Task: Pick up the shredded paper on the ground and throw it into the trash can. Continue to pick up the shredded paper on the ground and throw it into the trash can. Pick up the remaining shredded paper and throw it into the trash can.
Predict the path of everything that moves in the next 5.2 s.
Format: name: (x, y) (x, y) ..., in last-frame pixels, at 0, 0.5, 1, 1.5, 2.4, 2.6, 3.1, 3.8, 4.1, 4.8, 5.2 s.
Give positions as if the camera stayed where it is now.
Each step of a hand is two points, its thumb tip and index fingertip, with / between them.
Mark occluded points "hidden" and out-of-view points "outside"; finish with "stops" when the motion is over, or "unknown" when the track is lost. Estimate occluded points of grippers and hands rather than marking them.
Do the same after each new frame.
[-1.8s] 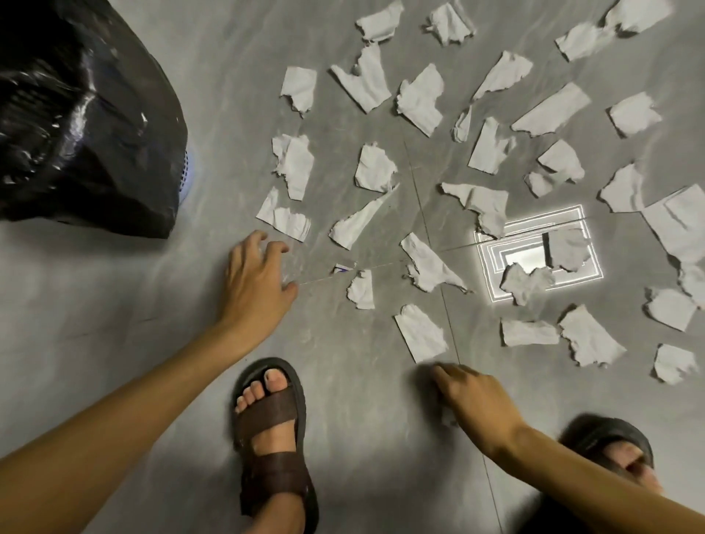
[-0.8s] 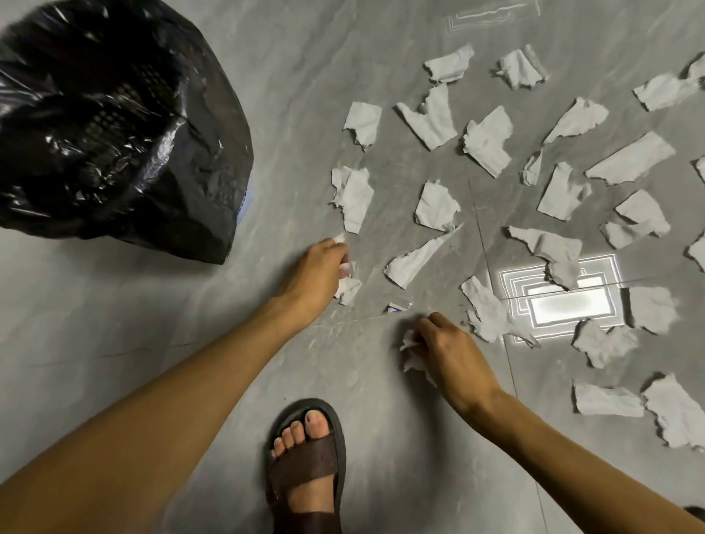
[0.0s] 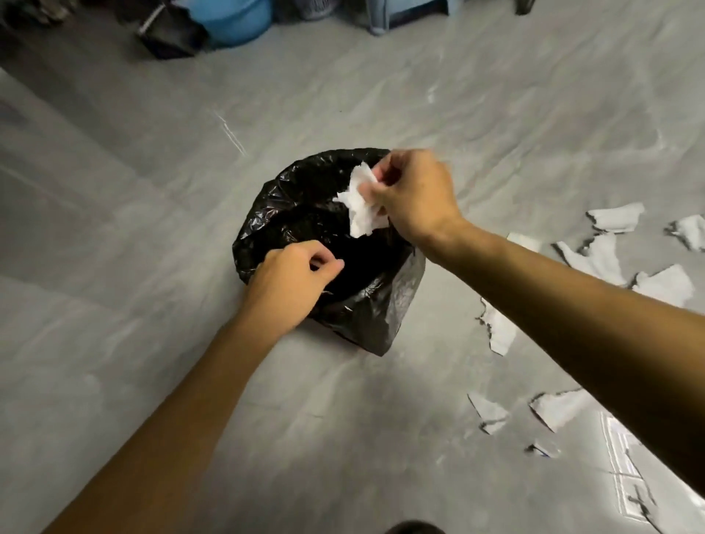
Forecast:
jagged paper scrap: (498, 327) (498, 327) (498, 327) (504, 306) (516, 260) (380, 265) hidden hidden hidden hidden hidden
rounded paper scrap: (602, 348) (602, 348) (602, 348) (602, 348) (602, 348) (602, 348) (602, 348) (602, 348) (619, 360) outside outside
thin paper strip: (560, 407) (560, 407) (552, 408) (541, 446) (585, 418) (525, 294) hidden hidden hidden hidden hidden
pointed ragged paper scrap: (666, 490) (666, 490) (666, 490) (666, 490) (596, 458) (515, 337) hidden hidden hidden hidden hidden
left hand: (350, 266)/(341, 270) (386, 326)/(373, 302) (499, 435)/(496, 401) (518, 354)/(509, 355) (525, 277)/(509, 288) (384, 260)/(375, 269) (313, 279)/(313, 240) (660, 408)/(661, 368) (615, 369)/(604, 349) outside outside
right hand: (362, 193)/(367, 192) (524, 359)/(517, 352) (564, 412)/(569, 412) (567, 457)/(544, 435) (604, 428)/(604, 435) (528, 308)/(526, 314) (362, 233)/(374, 214) outside outside outside outside

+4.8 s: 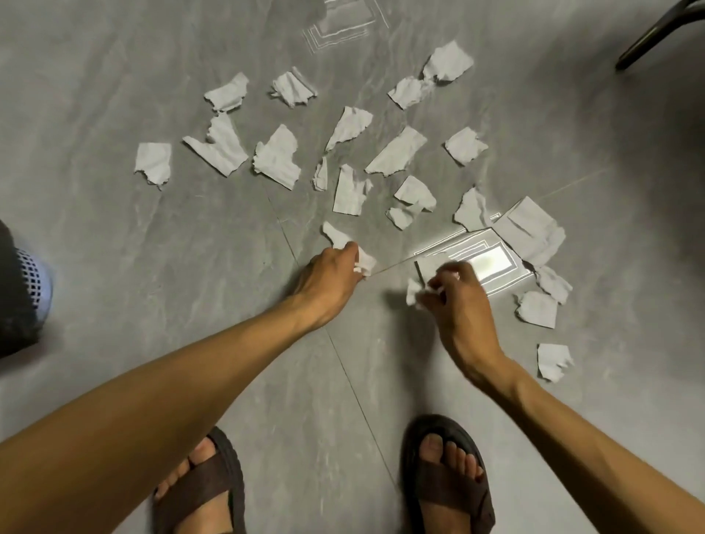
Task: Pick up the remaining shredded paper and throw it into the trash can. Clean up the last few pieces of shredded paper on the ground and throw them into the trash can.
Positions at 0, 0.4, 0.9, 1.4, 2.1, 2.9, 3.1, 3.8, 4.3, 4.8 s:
trash can with black bag: (18, 292) (18, 292) (18, 292) (18, 292) (18, 292) (18, 292) (18, 292) (18, 292) outside (24, 234)
squarish paper scrap: (153, 162) (153, 162) (153, 162) (153, 162) (156, 147) (200, 183) (211, 192) outside hidden hidden
V-shaped paper scrap: (219, 146) (219, 146) (219, 146) (219, 146) (219, 146) (223, 158) (214, 177) outside hidden hidden
broad notched paper scrap: (277, 156) (277, 156) (277, 156) (277, 156) (277, 156) (277, 156) (264, 152) outside hidden hidden
rounded paper scrap: (283, 243) (317, 260) outside hidden hidden hidden hidden hidden hidden hidden
L-shaped paper scrap: (350, 249) (338, 254) outside hidden hidden hidden hidden hidden hidden hidden
square paper scrap: (434, 269) (375, 279) outside hidden hidden hidden hidden hidden hidden hidden
wrinkled paper scrap: (416, 293) (368, 286) outside hidden hidden hidden hidden hidden hidden hidden
rectangular paper strip: (421, 299) (372, 291) outside hidden hidden hidden hidden hidden hidden hidden
left hand: (359, 272)/(350, 264) (334, 245)/(315, 253) outside outside (168, 169)/(152, 133) (216, 177)/(209, 171) (203, 186)/(199, 191) outside outside outside
right hand: (424, 290)/(431, 287) (364, 287)/(373, 290) outside outside (312, 208)/(306, 196) (290, 161)/(296, 164) (266, 162)/(269, 160) outside outside (49, 181)/(48, 188)

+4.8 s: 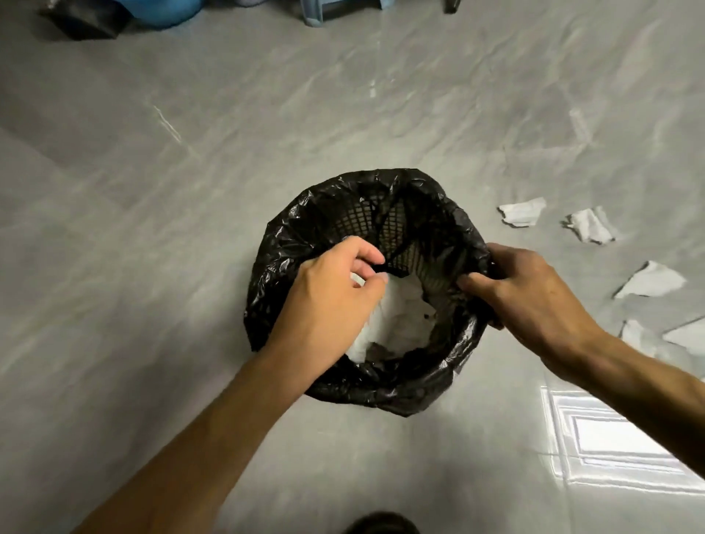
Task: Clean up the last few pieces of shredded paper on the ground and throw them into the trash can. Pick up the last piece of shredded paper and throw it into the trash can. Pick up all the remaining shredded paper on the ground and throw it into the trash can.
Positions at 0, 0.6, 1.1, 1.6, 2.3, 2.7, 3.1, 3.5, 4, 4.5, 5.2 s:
trash can with black bag: (372, 292) (390, 292) stops
creased paper scrap: (638, 336) (638, 336) (639, 364) (655, 336) outside hidden hidden hidden hidden hidden hidden
triangular paper scrap: outside outside outside outside outside outside outside outside outside (675, 376) (550, 290)
pointed paper scrap: outside outside outside outside outside outside outside outside outside outside (578, 265)
large paper piece: outside outside outside outside outside outside outside outside outside outside (669, 307)
narrow paper scrap: hidden outside outside outside outside outside outside outside outside outside (690, 352)
rounded paper scrap: hidden outside outside outside outside (504, 262) hidden hidden hidden hidden hidden
small torn paper scrap: hidden outside outside outside outside (581, 291) hidden hidden hidden hidden hidden
broad jagged paper scrap: outside outside outside outside (661, 448) (470, 267) hidden hidden hidden hidden hidden
left hand: (393, 274)/(395, 265) outside (667, 389)/(646, 376) outside outside (419, 303)/(421, 280) (549, 310)/(586, 275) outside outside outside (573, 278)/(584, 281)
right hand: (465, 287)/(466, 294) outside outside outside outside (509, 289)/(512, 263) (645, 332)/(646, 304) outside outside outside (700, 307)/(702, 315)

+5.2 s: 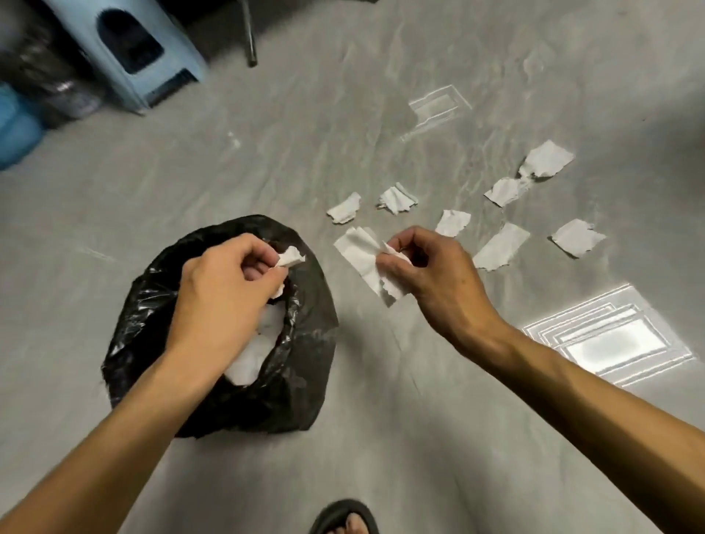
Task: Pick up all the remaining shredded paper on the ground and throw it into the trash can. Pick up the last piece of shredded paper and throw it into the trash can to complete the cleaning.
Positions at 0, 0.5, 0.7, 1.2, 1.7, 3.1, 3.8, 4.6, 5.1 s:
small curled paper scrap: (344, 208) (344, 208) (344, 208) (344, 208) (344, 208) (344, 208) (354, 212) (367, 217) (259, 184)
crumpled paper scrap: (397, 198) (397, 198) (397, 198) (397, 198) (397, 198) (213, 316) hidden hidden hidden
small ragged paper scrap: (507, 192) (507, 192) (507, 192) (507, 192) (507, 192) (215, 265) hidden hidden hidden
wide paper scrap: (546, 160) (546, 160) (546, 160) (546, 160) (546, 160) (546, 160) (546, 160) (445, 202) (335, 216)
tapered paper scrap: (453, 222) (453, 222) (453, 222) (453, 222) (456, 228) (217, 321) hidden hidden hidden
long paper scrap: (501, 247) (501, 247) (501, 247) (501, 247) (484, 258) (219, 299) hidden hidden hidden
squarish paper scrap: (577, 237) (577, 237) (577, 237) (563, 239) hidden hidden hidden hidden hidden
large paper piece: (369, 260) (226, 310) hidden hidden hidden hidden hidden hidden hidden
left hand: (278, 271)/(273, 273) (173, 316)/(173, 288) (216, 275)/(220, 240) (439, 238)/(442, 211) (456, 221)/(449, 224) (221, 315)/(224, 308) (370, 176)/(370, 167) (368, 212)/(359, 213) (251, 203)/(251, 195)
right hand: (370, 254)/(375, 259) (213, 288)/(210, 258) (277, 239)/(267, 229) (550, 243)/(558, 231) (499, 248)/(497, 247) (219, 275)/(217, 267) (477, 183)/(480, 162) (456, 210)/(453, 208) (338, 210)/(332, 209)

